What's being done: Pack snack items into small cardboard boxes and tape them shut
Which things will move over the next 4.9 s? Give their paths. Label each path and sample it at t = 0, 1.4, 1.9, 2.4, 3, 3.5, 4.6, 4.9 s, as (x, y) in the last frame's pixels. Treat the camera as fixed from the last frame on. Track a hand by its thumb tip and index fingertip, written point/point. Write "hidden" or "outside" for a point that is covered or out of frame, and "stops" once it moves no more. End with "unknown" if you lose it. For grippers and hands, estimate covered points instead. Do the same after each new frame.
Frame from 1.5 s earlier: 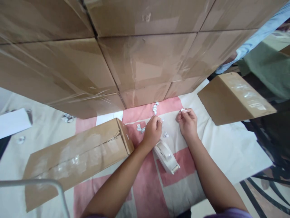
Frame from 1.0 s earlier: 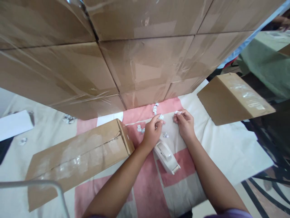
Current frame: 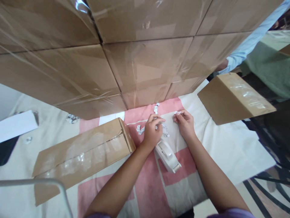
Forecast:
taped brown cardboard box: (84, 156) (84, 156) (84, 156) (84, 156) (84, 156) (84, 156) (88, 169) (87, 169)
small white paper label: (177, 113) (178, 122) (176, 122) (174, 124) (178, 119) hidden (123, 161) (122, 162)
left hand: (157, 125)/(165, 122) (176, 141)/(172, 144) (178, 143)/(173, 146) (179, 146)/(173, 148) (173, 134)/(166, 141) (163, 133)/(162, 139) (97, 140)/(94, 146) (97, 140)/(96, 145)
right hand: (176, 113)/(177, 116) (179, 120)/(160, 127) (176, 121)/(162, 125) (174, 123)/(159, 128) (179, 119)/(166, 120) (173, 121)/(172, 123) (127, 161)/(124, 164) (125, 163)/(122, 165)

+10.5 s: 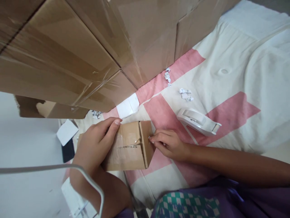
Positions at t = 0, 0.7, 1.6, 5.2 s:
left hand: (118, 121)/(120, 126) (117, 121)/(121, 125) (118, 121)/(120, 124) (15, 114)/(28, 115)
right hand: (153, 141)/(150, 145) (153, 142)/(151, 145) (154, 143)/(152, 144) (98, 102)/(76, 97)

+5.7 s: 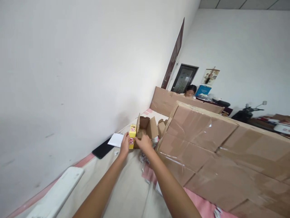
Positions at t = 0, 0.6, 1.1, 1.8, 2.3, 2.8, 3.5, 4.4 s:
brown cardboard box with flaps: (145, 131) (152, 129) outside outside outside outside outside outside
yellow snack box: (132, 137) (134, 131) outside hidden hidden outside outside outside
left hand: (129, 136)/(129, 131) (132, 151)/(124, 132) outside unknown
right hand: (134, 138)/(141, 134) (141, 158)/(141, 155) outside unknown

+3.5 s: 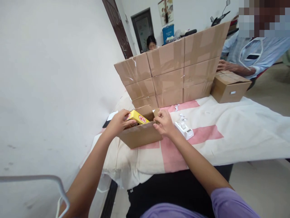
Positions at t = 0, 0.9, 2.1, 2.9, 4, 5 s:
yellow snack box: (138, 119) (142, 123) hidden hidden hidden hidden
left hand: (135, 120)/(133, 116) (130, 118)/(129, 110) (146, 131)/(140, 123) (191, 140)/(181, 118) (190, 139)/(178, 119) (190, 138)/(179, 119)
right hand: (152, 124)/(153, 123) (156, 125)/(159, 113) (159, 121)/(155, 119) (185, 122)/(187, 128) (186, 134)/(197, 138) (188, 136)/(197, 139)

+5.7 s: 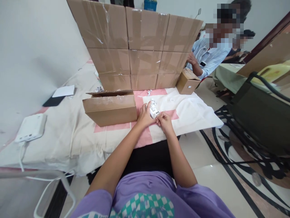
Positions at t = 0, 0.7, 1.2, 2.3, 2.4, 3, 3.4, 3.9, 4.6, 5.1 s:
brown cardboard box with flaps: (111, 108) (111, 108) (111, 108) (114, 109) (114, 109) (114, 109) (114, 109) (114, 110) (111, 108) (115, 104)
strip of clear tape: (157, 117) (156, 117) (155, 115) (128, 98) (128, 98) (126, 98) (128, 97) (128, 99) hidden hidden
left hand: (157, 119)/(151, 101) (155, 117)/(154, 107) (155, 115)/(156, 115) (126, 98)/(124, 100) (128, 102)/(125, 101) (127, 96)/(124, 100) (127, 97)/(125, 93) (127, 104)/(127, 95) (125, 99)/(124, 104) (134, 94)/(132, 103)
right hand: (156, 116)/(162, 120) (156, 118)/(158, 117) (155, 119)/(156, 116) (133, 103)/(131, 93) (133, 103)/(131, 93) (133, 103)/(131, 94) (133, 103)/(131, 94) (133, 103)/(132, 93) (160, 95)/(157, 94) (156, 101)/(154, 102)

